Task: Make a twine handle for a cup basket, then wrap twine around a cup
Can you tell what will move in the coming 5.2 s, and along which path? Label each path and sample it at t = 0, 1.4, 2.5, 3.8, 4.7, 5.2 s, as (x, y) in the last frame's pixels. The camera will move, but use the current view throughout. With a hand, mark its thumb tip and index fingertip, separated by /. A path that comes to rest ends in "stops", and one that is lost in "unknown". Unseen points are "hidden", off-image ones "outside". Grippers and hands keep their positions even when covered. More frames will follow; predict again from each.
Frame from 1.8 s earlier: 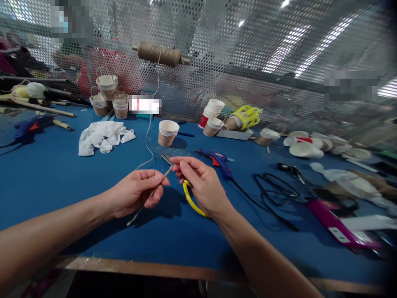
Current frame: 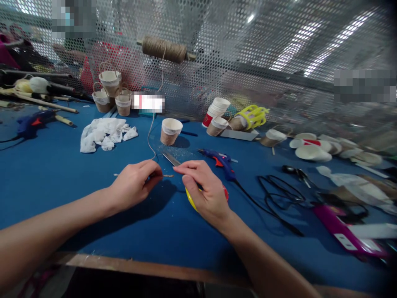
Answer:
short piece of jute twine: (145, 175) (143, 176) (143, 175) (151, 178) stops
left hand: (159, 176)/(159, 178) (162, 176)/(163, 179) (160, 175)/(160, 180) (163, 177)/(166, 178) (164, 179)/(165, 185) (163, 178)/(164, 184)
right hand: (184, 175)/(173, 170) (180, 176)/(171, 178) (179, 169)/(173, 175) (174, 180)/(173, 177) (176, 180)/(173, 180) (171, 184)/(175, 165)

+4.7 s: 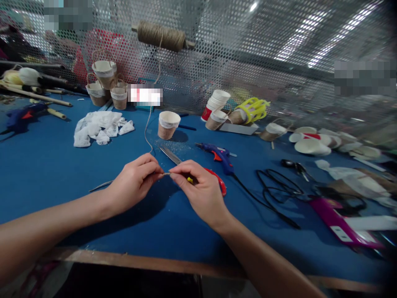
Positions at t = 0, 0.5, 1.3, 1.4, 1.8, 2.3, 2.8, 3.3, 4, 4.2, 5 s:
short piece of jute twine: (149, 174) (149, 174) (150, 174) (150, 174) (147, 173) (146, 175) (146, 177) (145, 176) (142, 173) stops
right hand: (172, 174)/(170, 173) (167, 177)/(172, 158) (172, 173)/(170, 176) (172, 173)/(169, 177) (171, 171)/(173, 176) (179, 162)/(174, 184) (171, 170)/(175, 185) (172, 166)/(170, 183) (181, 160)/(159, 171) (182, 159)/(159, 169) (179, 164)/(170, 194)

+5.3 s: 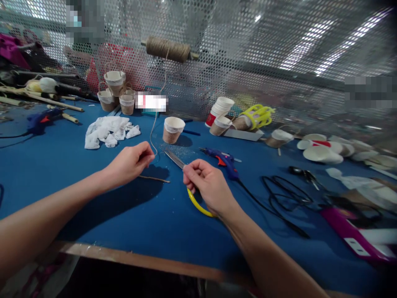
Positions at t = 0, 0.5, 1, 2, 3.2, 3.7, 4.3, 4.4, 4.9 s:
short piece of jute twine: (144, 177) (152, 171) (163, 196) (172, 184) (176, 162) (178, 170) (176, 182) (175, 183) (176, 180)
left hand: (154, 156)/(150, 164) (153, 170)/(154, 173) (177, 187)/(170, 193) (178, 183)/(172, 194) (172, 162)/(170, 173) (172, 173)/(181, 175) (174, 178)/(174, 186) (174, 176)/(174, 185) (164, 152)/(168, 165)
right hand: (183, 166)/(185, 173) (179, 167)/(174, 166) (178, 173)/(176, 178) (175, 176)/(176, 181) (176, 156)/(180, 155) (185, 156)/(181, 156) (177, 175)/(172, 180) (176, 176)/(171, 181) (189, 162)/(181, 166)

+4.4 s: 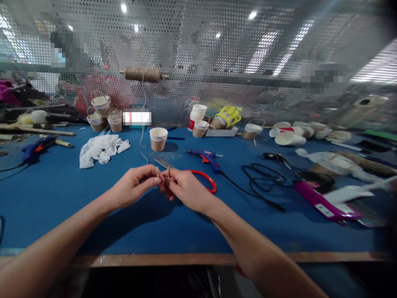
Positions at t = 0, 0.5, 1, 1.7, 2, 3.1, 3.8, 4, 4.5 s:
short piece of jute twine: (161, 182) (159, 178) (161, 189) (164, 192) (162, 181) (161, 175) (153, 189) (153, 187) (153, 180)
left hand: (160, 177)/(162, 185) (148, 158)/(153, 169) (152, 164)/(152, 178) (153, 166)/(153, 180) (151, 163)/(153, 166) (157, 166)/(161, 171) (160, 173)/(158, 184) (160, 174)/(159, 187) (159, 170)/(155, 183)
right hand: (164, 178)/(160, 183) (170, 162)/(165, 168) (174, 164)/(170, 174) (172, 164)/(175, 180) (176, 157)/(175, 164) (173, 159)/(169, 166) (169, 169)/(164, 159) (164, 175)/(159, 175) (165, 172)/(162, 176)

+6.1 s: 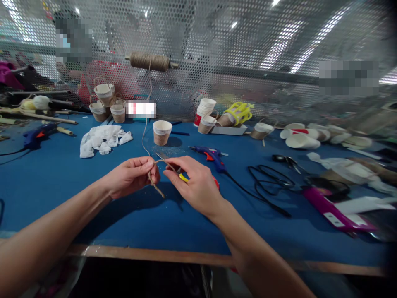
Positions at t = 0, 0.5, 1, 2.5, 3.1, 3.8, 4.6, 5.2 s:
short piece of jute twine: (153, 164) (157, 168) (162, 177) (160, 153) (164, 150) (169, 122) (165, 117) (165, 118)
left hand: (157, 163)/(153, 176) (159, 166)/(155, 179) (158, 174)/(158, 184) (154, 162)/(151, 172) (159, 159)/(158, 165) (159, 133)/(157, 136) (160, 123)/(159, 122) unknown
right hand: (165, 170)/(163, 162) (167, 169)/(161, 171) (168, 176)/(166, 184) (168, 167)/(168, 172) (173, 160)/(170, 156) (175, 130)/(175, 134) (171, 122)/(169, 122) (167, 121)/(169, 121)

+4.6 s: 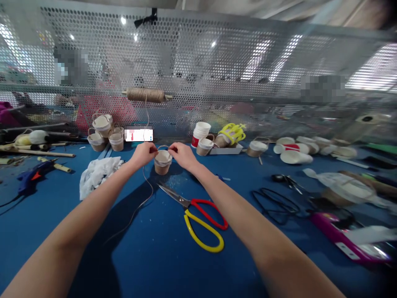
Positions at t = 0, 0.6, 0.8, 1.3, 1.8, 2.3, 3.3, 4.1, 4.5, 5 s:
short piece of jute twine: (163, 147) (163, 147) (163, 147) (168, 156) (173, 213) (177, 222) (163, 206) (165, 207) (165, 208) (165, 205)
right hand: (169, 151)/(168, 151) (166, 150)/(168, 149) (169, 152)/(169, 153) (173, 164)/(170, 160) (175, 203)/(179, 211) (177, 211)/(180, 220) (177, 202)/(170, 201) (177, 204)/(174, 197) (181, 199)/(178, 209) (182, 199)/(175, 201)

